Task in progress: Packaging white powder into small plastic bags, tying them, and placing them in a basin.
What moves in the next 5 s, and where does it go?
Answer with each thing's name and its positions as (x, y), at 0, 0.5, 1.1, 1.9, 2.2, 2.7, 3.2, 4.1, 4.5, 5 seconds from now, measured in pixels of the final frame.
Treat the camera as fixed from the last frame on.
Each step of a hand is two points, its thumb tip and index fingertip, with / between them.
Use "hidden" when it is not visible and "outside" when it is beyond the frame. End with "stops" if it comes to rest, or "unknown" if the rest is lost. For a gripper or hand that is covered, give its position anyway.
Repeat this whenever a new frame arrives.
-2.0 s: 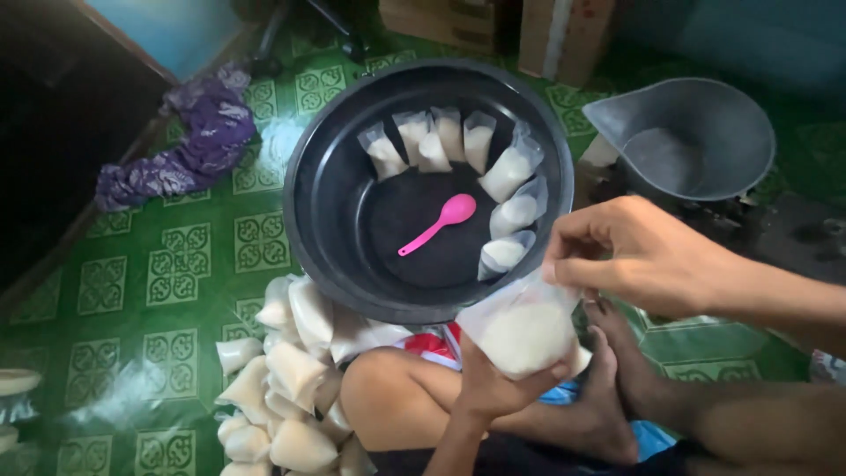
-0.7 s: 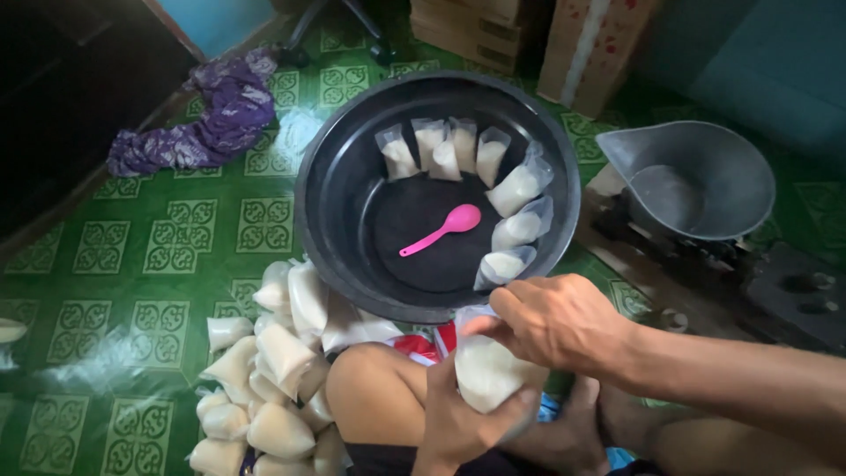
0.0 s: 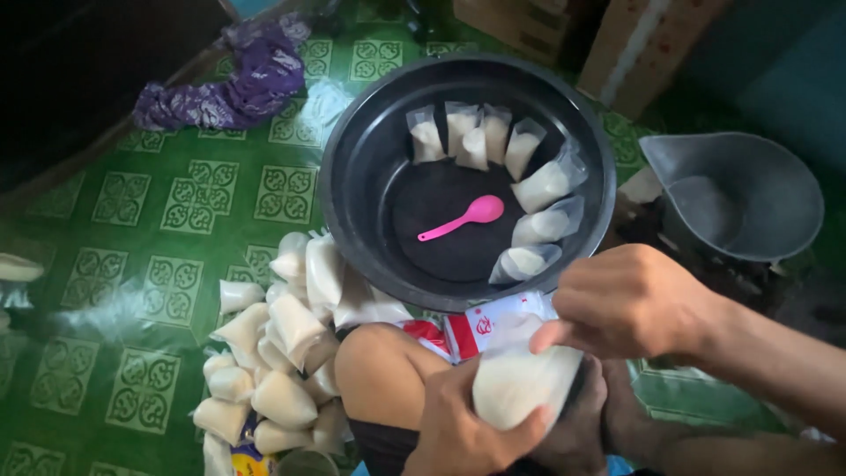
clear plastic bag of white powder: (521, 381) (515, 285) (515, 321) (504, 344) (511, 346) (524, 351) (431, 315) (413, 304) (433, 299) (436, 299)
left hand: (542, 411)/(520, 360) (537, 314)/(488, 272) (521, 393)/(526, 307) (549, 362)/(527, 329) (553, 370)/(527, 320) (546, 385)/(519, 338) (431, 311)/(416, 298) (376, 292)/(382, 288) (422, 306)/(413, 259) (409, 308)/(400, 306)
right hand: (542, 336)/(579, 320) (556, 295)/(514, 296) (552, 236)/(512, 245) (482, 318)/(520, 293) (502, 302)/(535, 299) (518, 310)/(570, 299) (417, 292)/(453, 291) (453, 259)/(448, 264) (441, 266)/(442, 268) (468, 277)/(457, 267)

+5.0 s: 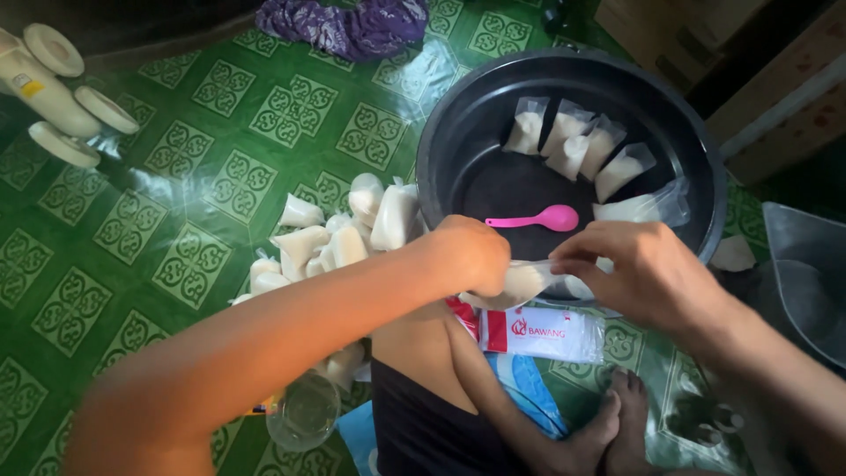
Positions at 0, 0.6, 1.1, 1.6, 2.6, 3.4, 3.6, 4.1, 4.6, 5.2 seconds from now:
clear plastic bag of white powder: (518, 283) (525, 288) (531, 291) (527, 287) (531, 289) (546, 307) (556, 336) (549, 378) (523, 293) (597, 340)
left hand: (483, 282)/(472, 278) (494, 275)/(497, 267) (536, 273)/(509, 267) (525, 272)/(506, 271) (504, 276)/(502, 269) (518, 300)/(501, 302) (526, 330)/(500, 333) (550, 346)/(520, 389) (527, 278)/(512, 304) (612, 264)/(592, 282)
right hand: (567, 273)/(560, 259) (539, 290)/(541, 269) (536, 279)/(554, 273) (531, 275)/(548, 271) (544, 285)/(544, 266) (576, 302)/(593, 319) (573, 321)/(605, 349) (564, 356)/(604, 385) (546, 297)/(551, 319) (573, 302)/(579, 319)

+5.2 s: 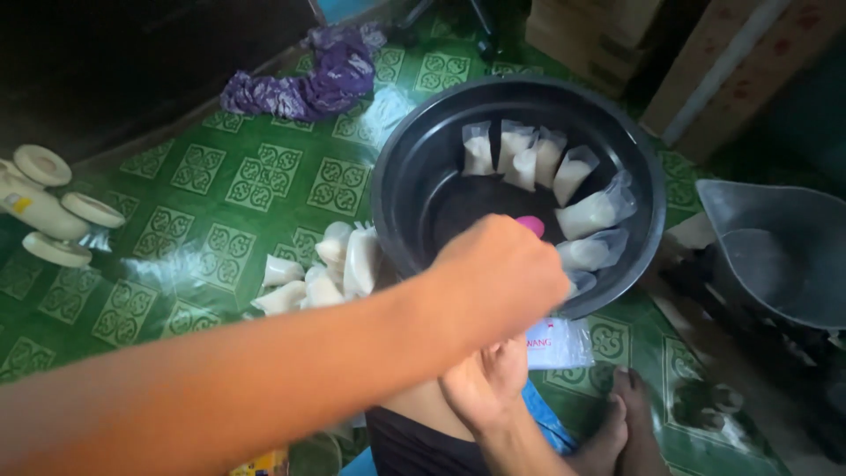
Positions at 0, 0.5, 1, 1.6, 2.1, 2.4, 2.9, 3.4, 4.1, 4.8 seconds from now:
clear plastic bag of white powder: (523, 349) (621, 411) (532, 338) (482, 295) (564, 354) (502, 340) (458, 289) (454, 298) stops
left hand: (529, 274)/(515, 294) (567, 390)/(515, 376) (496, 323)/(472, 325) (480, 263)/(460, 289) (505, 310)/(472, 325) (470, 329)/(445, 341) (440, 269)/(440, 298) (444, 283)/(453, 293) (451, 281)/(445, 278) (441, 278)/(412, 269)
right hand: (509, 316)/(516, 331) (545, 346)/(535, 327) (561, 312)/(567, 301) (502, 264)/(518, 291) (495, 282)/(496, 292) (519, 287)/(504, 278) (478, 264)/(491, 290) (479, 275)/(478, 292) (454, 271)/(456, 265) (459, 274)/(453, 282)

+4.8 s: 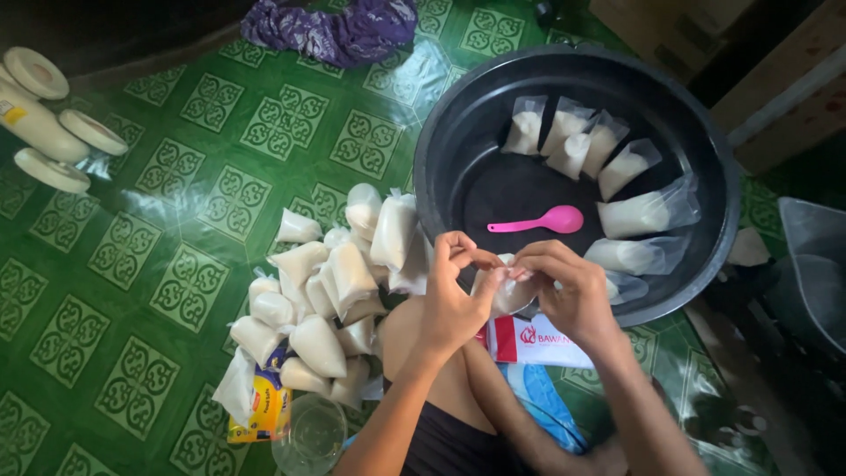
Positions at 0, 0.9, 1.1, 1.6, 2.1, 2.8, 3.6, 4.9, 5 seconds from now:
left hand: (502, 267)/(471, 253) (521, 269)/(520, 270) (500, 263)/(502, 275) (500, 274)/(499, 286) (517, 289)/(511, 273) (520, 282)/(523, 293) (529, 273)/(509, 228) (517, 280)/(500, 220) (522, 282)/(499, 219)
right hand: (521, 265)/(514, 273) (523, 272)/(522, 280) (541, 274)/(538, 282) (547, 282)/(544, 274) (520, 293)/(529, 287) (539, 272)/(547, 283) (534, 272)/(538, 261) (551, 274)/(530, 275) (551, 276)/(534, 281)

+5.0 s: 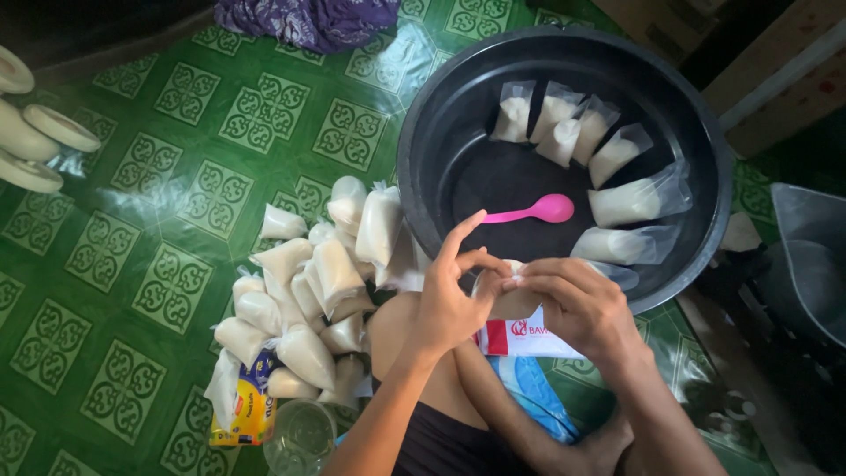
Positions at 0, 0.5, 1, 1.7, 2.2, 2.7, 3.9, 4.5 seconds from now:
clear plastic bag of white powder: (512, 292) (509, 286) (505, 291) (520, 276) (545, 299) (370, 342) (328, 341) (328, 341)
clear plastic bag of white powder: (616, 276) (616, 276) (616, 276) (616, 276) (616, 276) (616, 276) (616, 276) (603, 212)
left hand: (512, 278)/(487, 214) (517, 291)/(500, 253) (518, 276)/(510, 276) (496, 268)/(492, 259) (416, 360)/(428, 348) (361, 374)/(347, 362) (437, 360)/(436, 342) (424, 323)/(405, 318)
right hand: (542, 272)/(525, 277) (517, 284)/(528, 294) (521, 281)/(522, 292) (492, 315)/(548, 245) (562, 303)/(527, 288) (420, 337)/(412, 296) (664, 221)/(660, 188) (613, 277)/(617, 279)

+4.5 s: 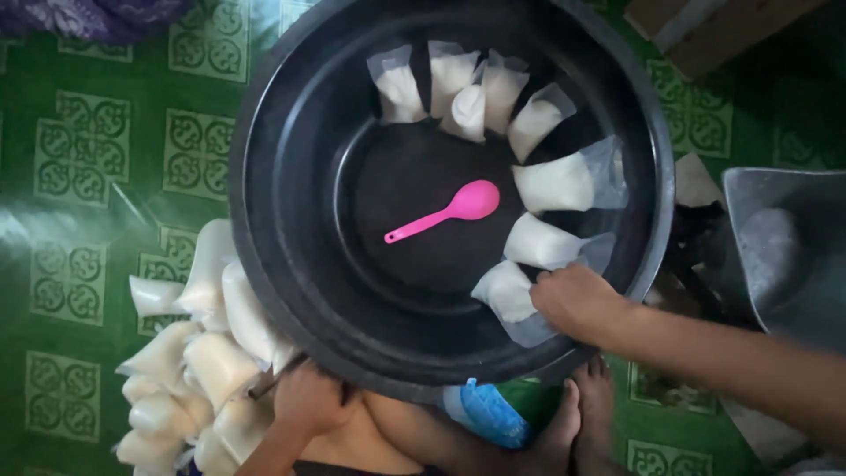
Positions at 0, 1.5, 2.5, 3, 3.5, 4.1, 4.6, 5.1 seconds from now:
clear plastic bag of white powder: (513, 299) outside outside outside outside outside outside outside
left hand: (357, 390)/(336, 385) outside outside outside outside outside outside outside
right hand: (549, 300)/(553, 299) outside outside outside outside outside/(487, 452) outside outside/(517, 470)

